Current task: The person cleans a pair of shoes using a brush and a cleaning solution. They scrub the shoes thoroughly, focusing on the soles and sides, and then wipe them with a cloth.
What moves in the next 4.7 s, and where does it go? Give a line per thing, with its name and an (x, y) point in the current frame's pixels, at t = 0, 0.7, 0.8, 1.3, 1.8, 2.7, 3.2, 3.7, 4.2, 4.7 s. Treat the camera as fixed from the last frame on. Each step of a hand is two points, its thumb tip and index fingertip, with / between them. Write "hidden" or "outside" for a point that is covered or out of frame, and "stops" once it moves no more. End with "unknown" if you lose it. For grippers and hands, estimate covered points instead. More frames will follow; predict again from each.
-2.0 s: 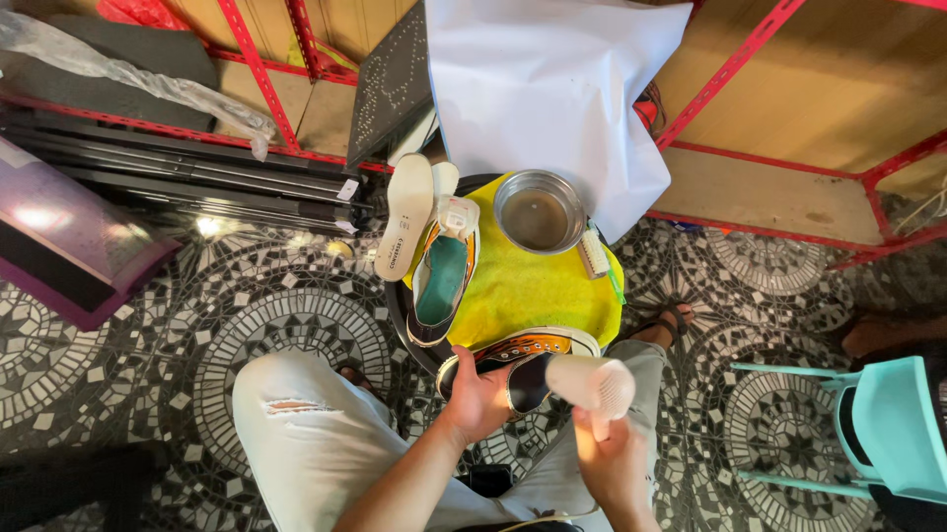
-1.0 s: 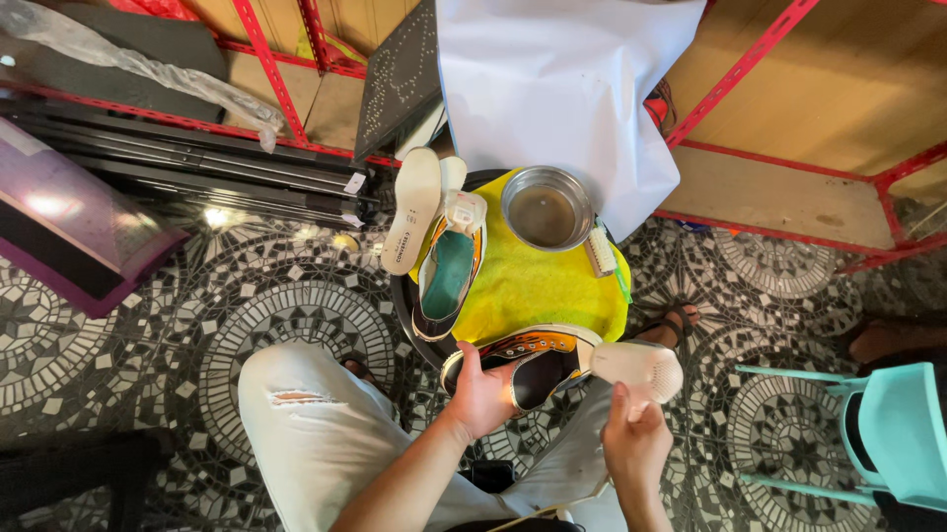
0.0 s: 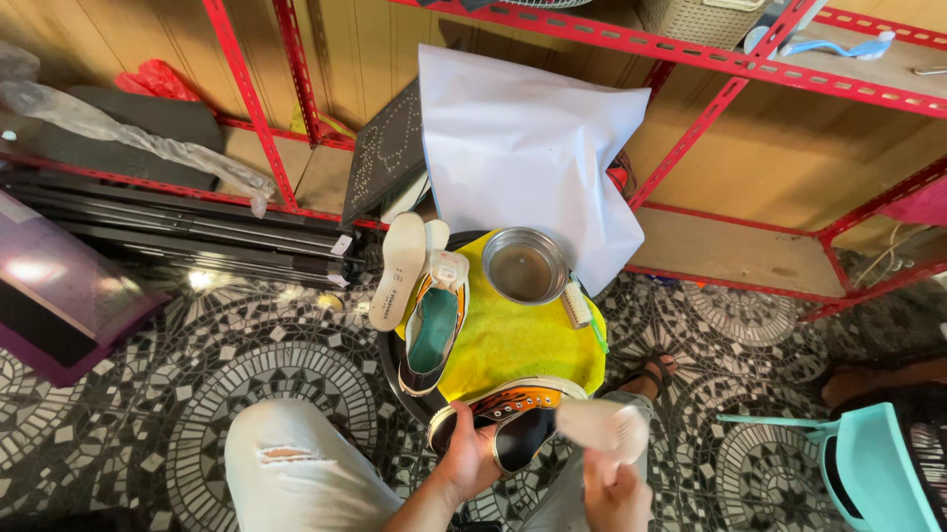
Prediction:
pale pink hair dryer: (604, 429) (608, 427) (624, 425) (588, 439) (624, 426) (639, 428) (596, 413) (578, 415) (603, 432) (583, 436)
black sneaker with orange flames: (507, 418) (506, 418) (507, 417) (506, 417) (506, 416) (518, 412) (519, 401) (510, 409) (525, 420) (534, 422)
left hand: (455, 400)/(541, 414) (507, 420)/(526, 427) (522, 434)/(532, 425) (520, 431)/(534, 423) (520, 422)/(532, 417) (597, 363)/(596, 369) (496, 444)/(441, 382) (475, 453)/(464, 396) (489, 480)/(482, 420) (503, 478)/(487, 423)
right hand: (593, 453)/(608, 487) (597, 453)/(606, 494) (611, 444)/(614, 488) (576, 466)/(592, 494) (609, 448)/(607, 491) (623, 451)/(615, 498) (588, 440)/(602, 475) (571, 443)/(588, 480) (597, 458)/(590, 506) (579, 463)/(592, 498)

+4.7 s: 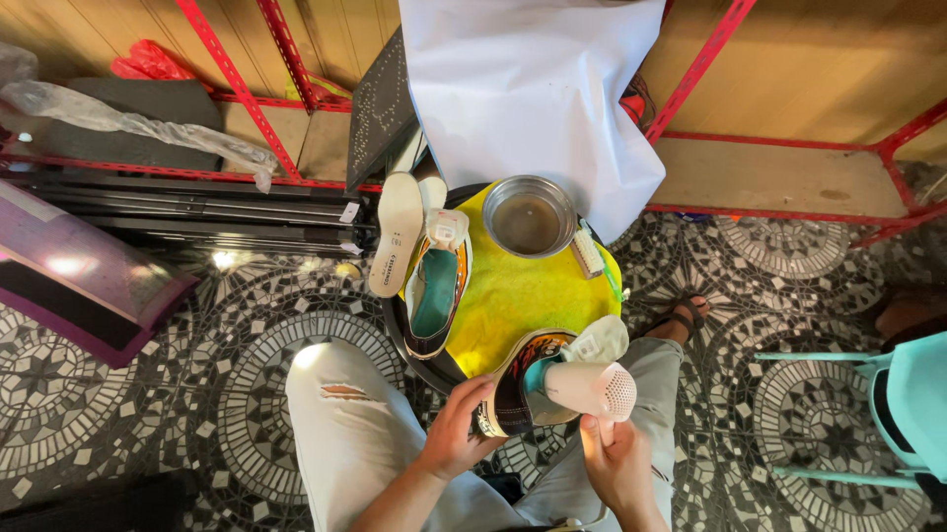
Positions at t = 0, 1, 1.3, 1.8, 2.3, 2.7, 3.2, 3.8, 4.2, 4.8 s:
pale pink hair dryer: (592, 390) (595, 395) (570, 400) (560, 391) (541, 388) (537, 392) (545, 379) (563, 379) (598, 395) (576, 394)
black sneaker with orange flames: (539, 380) (533, 378) (525, 379) (512, 377) (510, 379) (513, 377) (516, 371) (516, 372) (519, 353) (523, 363)
left hand: (510, 437)/(489, 384) (500, 435)/(485, 377) (484, 433)/(467, 377) (469, 431)/(467, 366) (467, 431)/(466, 367) (490, 429)/(470, 369) (483, 414)/(469, 368) (486, 418)/(474, 375) (475, 420)/(497, 387) (495, 432)/(491, 401)
right hand: (588, 417)/(603, 451) (595, 422)/(597, 469) (574, 430)/(599, 464) (561, 420)/(568, 434) (542, 417)/(549, 433) (536, 422)/(535, 430) (542, 406)/(547, 418) (558, 409)/(560, 445) (595, 422)/(586, 476) (571, 417)/(572, 454)

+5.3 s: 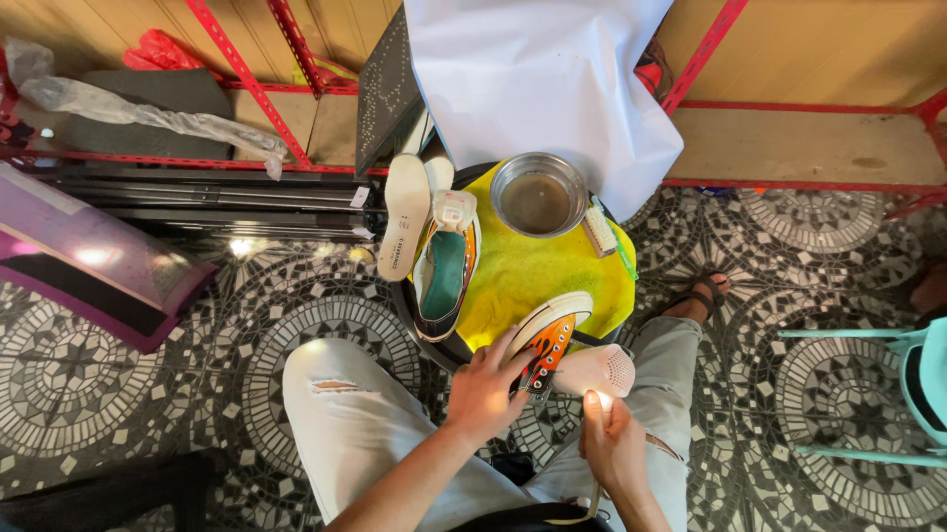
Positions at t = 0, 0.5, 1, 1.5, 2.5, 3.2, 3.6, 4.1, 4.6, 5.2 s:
pale pink hair dryer: (596, 372) (601, 366) (582, 366) (591, 346) (573, 351) (584, 347) (576, 354) (577, 359) (567, 360) (564, 362)
black sneaker with orange flames: (539, 346) (535, 337) (534, 328) (532, 312) stops
left hand: (521, 390)/(533, 352) (528, 368)/(526, 354) (529, 363)/(526, 347) (528, 349)/(526, 336) (524, 352)/(527, 327) (524, 352)/(526, 328) (524, 352)/(527, 327) (525, 354)/(530, 331) (517, 346)/(524, 324) (518, 346)/(525, 327)
right hand: (591, 395)/(593, 432) (596, 388)/(595, 425) (580, 388)/(580, 421) (589, 365)/(589, 404) (570, 375)/(564, 385) (579, 367)/(571, 393) (569, 376)/(560, 402) (569, 380)/(560, 396) (558, 390)/(554, 409) (556, 392)/(550, 407)

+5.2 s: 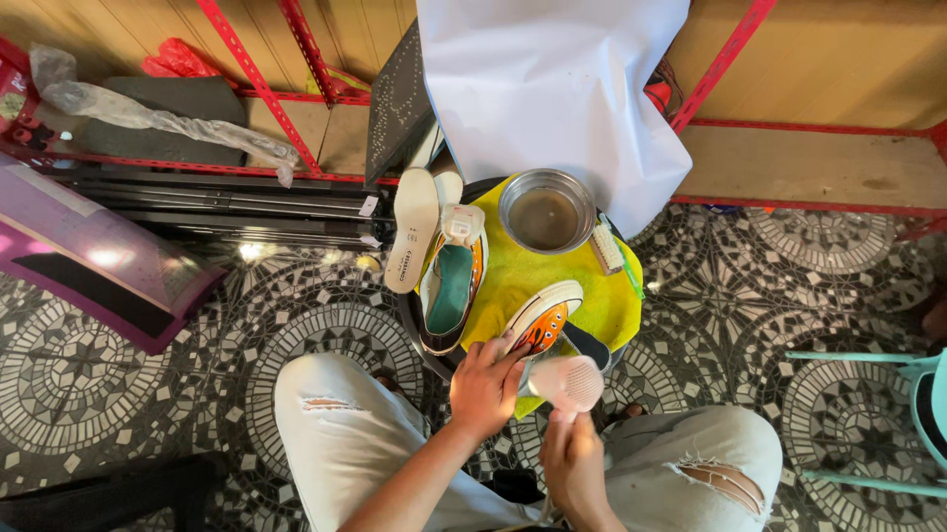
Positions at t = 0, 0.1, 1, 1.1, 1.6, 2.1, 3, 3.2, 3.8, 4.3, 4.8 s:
pale pink hair dryer: (567, 383) (585, 371) (557, 379) (576, 368) (572, 371) (567, 379) (555, 382) (579, 376) (582, 377) (573, 380) (567, 385)
right hand: (558, 412)/(552, 427) (575, 396)/(567, 417) (550, 406)/(550, 434) (568, 392)/(558, 416) (563, 398)/(553, 420) (557, 407)/(551, 435) (547, 409)/(542, 438) (566, 399)/(555, 424) (569, 398)/(556, 417) (559, 408)/(560, 427) (551, 413)/(540, 433)

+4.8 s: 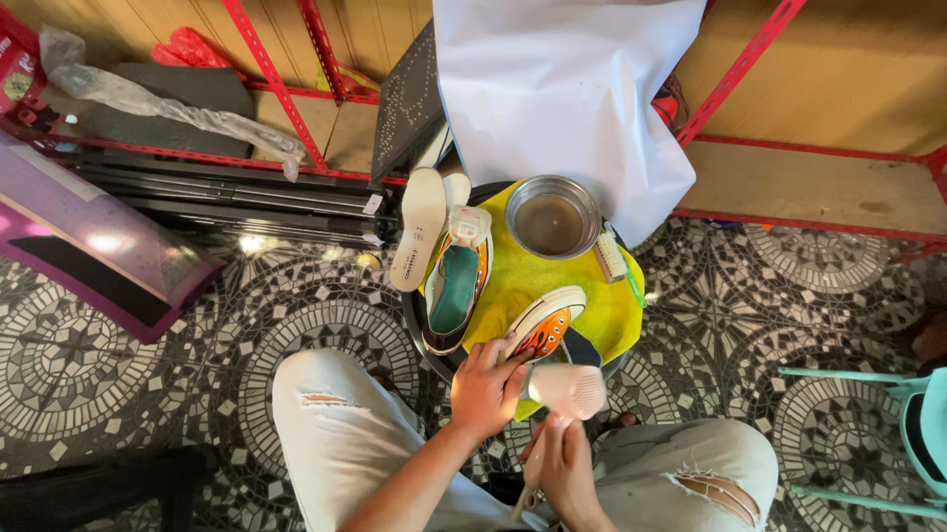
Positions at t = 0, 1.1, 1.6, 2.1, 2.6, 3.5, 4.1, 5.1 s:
pale pink hair dryer: (568, 390) (603, 385) (558, 383) (511, 350) (508, 364) (504, 360) (513, 360) (495, 366)
black sneaker with orange flames: (539, 337) (558, 368) (574, 353) (560, 373) (579, 370) (558, 344) (557, 340) (549, 345)
left hand: (523, 368)/(531, 351) (520, 360)/(530, 375) (572, 437)/(556, 417) (503, 384)/(502, 397) (498, 397)/(498, 398) (495, 388)/(488, 386) (505, 386)/(497, 386) (502, 395)/(488, 402)
right hand: (552, 417)/(540, 436) (592, 410)/(577, 417) (529, 428)/(541, 414) (554, 402)/(593, 404) (586, 417)/(579, 408) (581, 404)/(587, 363) (577, 378)/(573, 358) (565, 393)/(562, 373)

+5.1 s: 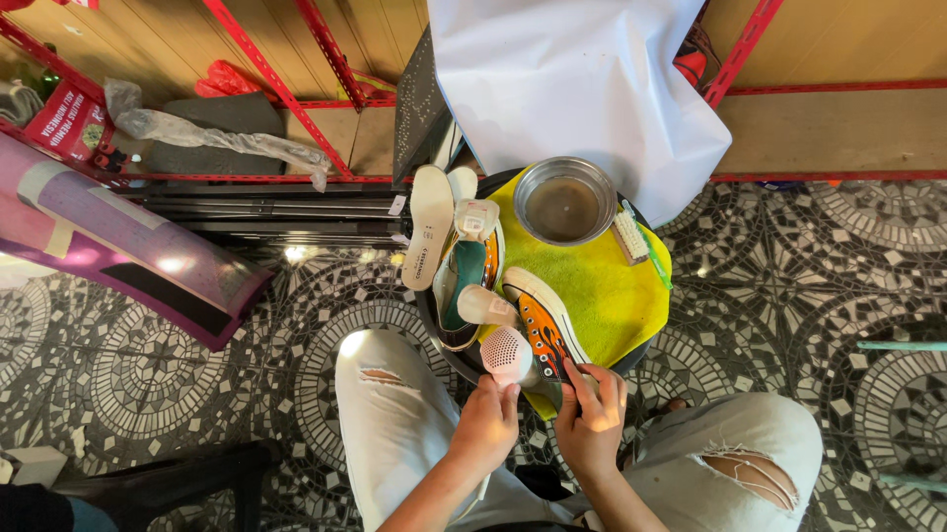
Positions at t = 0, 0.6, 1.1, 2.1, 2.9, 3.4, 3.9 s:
pale pink hair dryer: (506, 358) (506, 363) (509, 356) (517, 364) (508, 363) (500, 346) (493, 336)
left hand: (513, 387)/(502, 395) (518, 389)/(512, 409) (514, 384)/(506, 398) (504, 388)/(493, 376) (495, 386)/(482, 380) (491, 368)/(484, 364) (487, 359)/(480, 360)
right hand: (570, 383)/(567, 363) (569, 381)/(573, 361) (570, 381)/(573, 359) (589, 380)/(587, 359) (581, 385)/(582, 364) stops

